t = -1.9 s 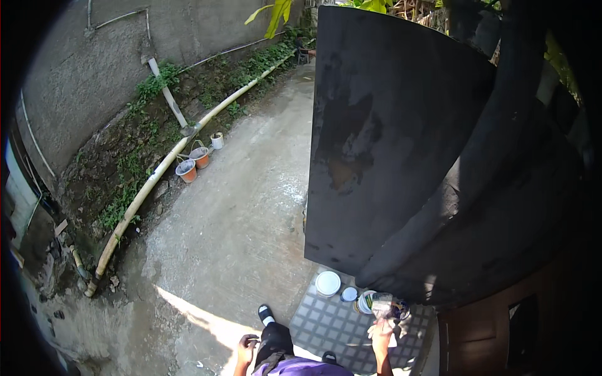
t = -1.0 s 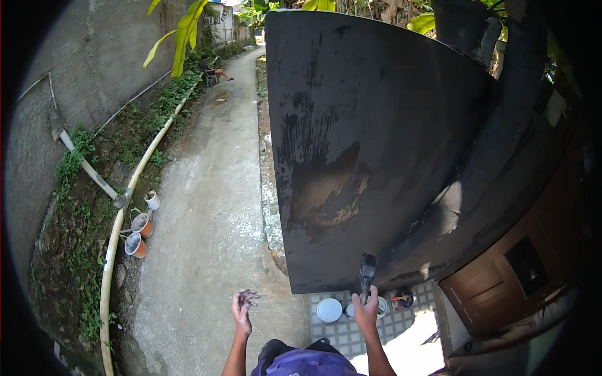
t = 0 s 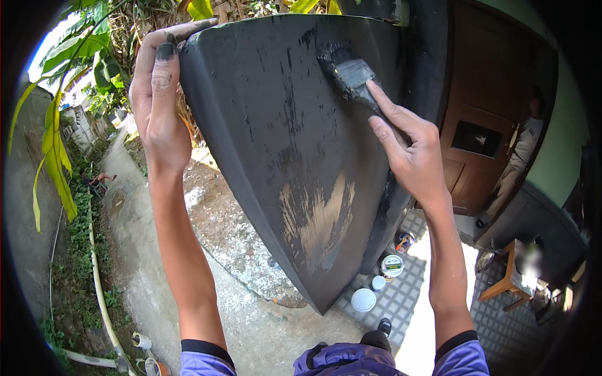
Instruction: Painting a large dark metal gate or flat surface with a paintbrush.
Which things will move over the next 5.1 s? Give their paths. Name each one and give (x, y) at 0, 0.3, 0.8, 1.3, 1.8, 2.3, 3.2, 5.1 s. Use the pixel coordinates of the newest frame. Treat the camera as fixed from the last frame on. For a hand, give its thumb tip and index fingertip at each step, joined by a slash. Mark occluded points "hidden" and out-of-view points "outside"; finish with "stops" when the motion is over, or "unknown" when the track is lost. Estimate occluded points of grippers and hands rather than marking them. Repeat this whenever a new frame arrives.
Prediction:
wide paintbrush: (356, 79) (347, 242) (381, 41) (351, 241) (360, 192) (333, 258) (333, 301) (331, 286)
left hand: (158, 58)/(194, 32) (195, 35)/(207, 39) (205, 33)/(213, 42) (201, 33)/(211, 40) (194, 34)/(206, 39) (200, 36)/(205, 46) (207, 32)/(213, 49) unknown
right hand: (375, 131)/(371, 97) (366, 258)/(360, 240) (419, 79)/(411, 58) (374, 252)/(365, 242) (371, 218)/(370, 198) (359, 268)/(351, 256) (350, 308)/(345, 296) (335, 294)/(338, 299)

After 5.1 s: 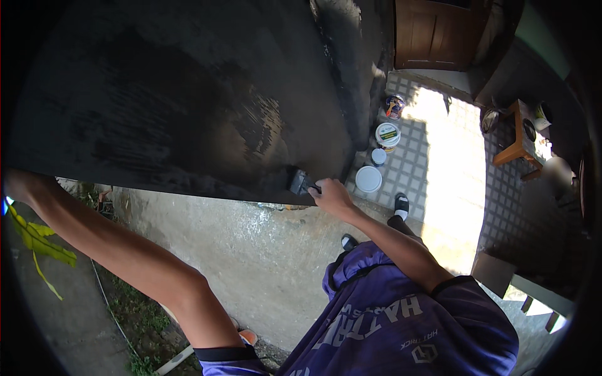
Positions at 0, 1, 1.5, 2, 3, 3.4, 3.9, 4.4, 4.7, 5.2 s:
wide paintbrush: (303, 183) (277, 99) (339, 179) (233, 51) hidden (292, 151) (294, 95) (195, 56) (361, 187) (102, 11)
right hand: (310, 191)/(317, 194) (299, 115)/(308, 130) (344, 175)/(353, 179) (268, 56)/(287, 74) outside (321, 168)/(316, 152) (322, 132)/(321, 104) (236, 92)/(213, 59) (367, 191)/(366, 185) (164, 27)/(146, 1)

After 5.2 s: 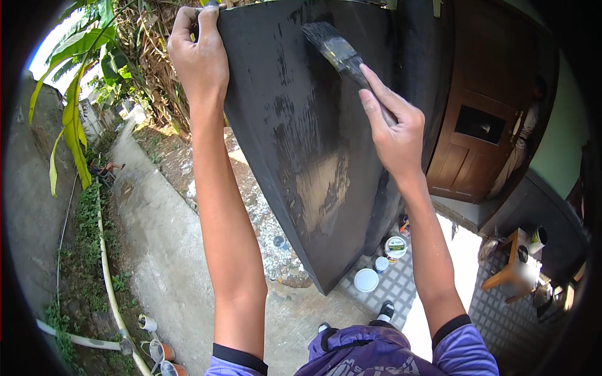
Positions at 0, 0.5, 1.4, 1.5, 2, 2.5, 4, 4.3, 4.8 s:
wide paintbrush: (340, 55) (328, 239) (316, 237) (332, 269) (332, 52) (321, 222) (366, 178) (360, 44) (374, 287)
left hand: (206, 9)/(216, 20) (209, 5)/(216, 21) (211, 8)/(221, 22) (211, 6)/(218, 21) (209, 18)/(223, 19) (205, 19)/(225, 13) (189, 31)/(209, 21) (181, 33)/(202, 20) (168, 37)/(184, 18)
right hand: (366, 105)/(366, 81) (340, 258)/(339, 242) (331, 259)/(328, 243) (340, 280)/(336, 267) (354, 102)/(357, 74) (332, 248)/(330, 232) (373, 200)/(374, 188) (368, 80)/(371, 60) (377, 289)/(377, 284)

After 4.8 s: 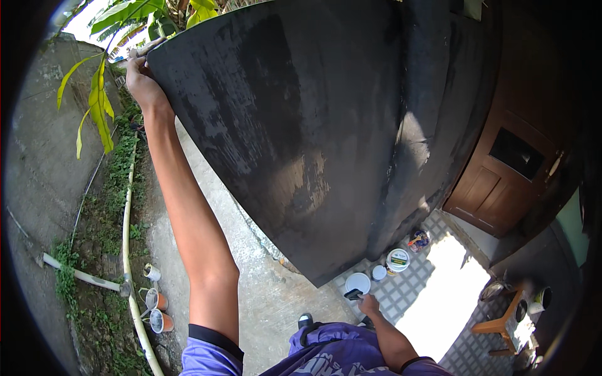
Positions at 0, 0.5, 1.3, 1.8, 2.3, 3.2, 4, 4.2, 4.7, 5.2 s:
wide paintbrush: (355, 295) (339, 117) (339, 173) (306, 251) outside outside outside outside (519, 329) (519, 317)
left hand: (142, 58)/(155, 38) (142, 57)/(160, 42) (153, 47)/(177, 41) (139, 46)/(182, 26) (183, 109)/(174, 100) (382, 306)/(373, 302) (460, 317)/(455, 315) (454, 328)/(449, 326) (492, 315)/(490, 314) (505, 318)/(502, 319)
right hand: (357, 298)/(359, 293) (348, 161)/(354, 138) (328, 217)/(344, 199) (313, 282)/(314, 268) outside outside outside outside (520, 333)/(520, 333) (516, 322)/(517, 319)

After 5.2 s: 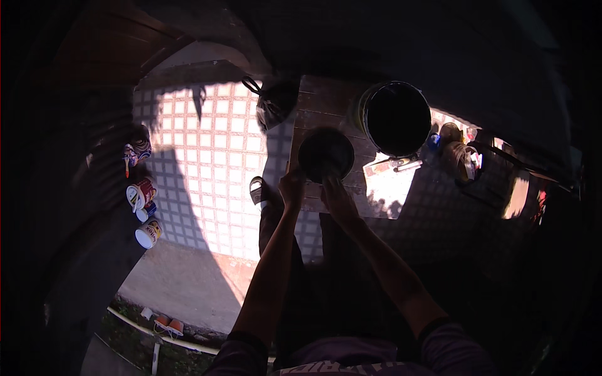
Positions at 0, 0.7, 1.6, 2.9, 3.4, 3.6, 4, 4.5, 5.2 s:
wide paintbrush: (330, 169) (323, 168) (337, 164) hidden (334, 214) (351, 209) (345, 172) (344, 183) (368, 182)
left hand: (301, 172)/(300, 171) (299, 180)/(299, 177) (304, 178)/(301, 181) (270, 312)/(272, 307) (306, 312)/(307, 309) (294, 310)/(297, 308) (288, 260)/(290, 261) (307, 185)/(303, 177) (313, 177)/(311, 175)
right hand: (323, 188)/(325, 177) (322, 189)/(320, 176) (335, 191)/(328, 180) (337, 239)/(325, 236) (338, 218)/(350, 211) (353, 216)/(366, 210) (346, 181)/(344, 171) (355, 195)/(348, 182) (381, 194)/(378, 182)

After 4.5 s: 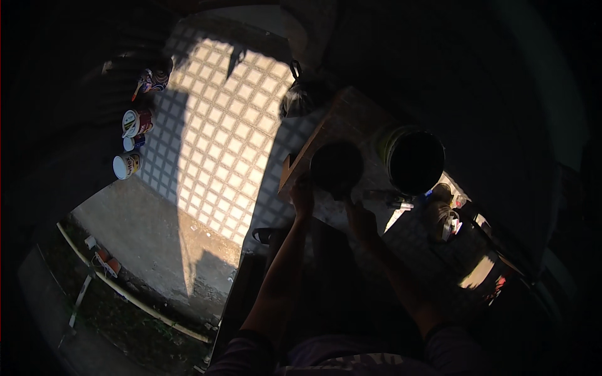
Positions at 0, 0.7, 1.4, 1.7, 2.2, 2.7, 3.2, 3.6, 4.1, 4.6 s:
wide paintbrush: (343, 195) (365, 204) (323, 210) (250, 213) (207, 236) (108, 178) (72, 191) hidden hidden (34, 194)
left hand: (309, 182)/(308, 174) (317, 178)/(315, 175) (254, 287)/(256, 285) (266, 305)/(268, 302) (212, 300)/(213, 296) (168, 281)/(170, 278) (109, 256)/(109, 255) (52, 256)/(51, 253) (37, 246)/(39, 240) (38, 242)/(40, 237)
right hand: (349, 210)/(347, 196) (372, 219)/(373, 207) (330, 218)/(339, 215) (264, 223)/(273, 215) (219, 242)/(223, 239) (114, 178)/(118, 180) (73, 195)/(75, 190) unknown

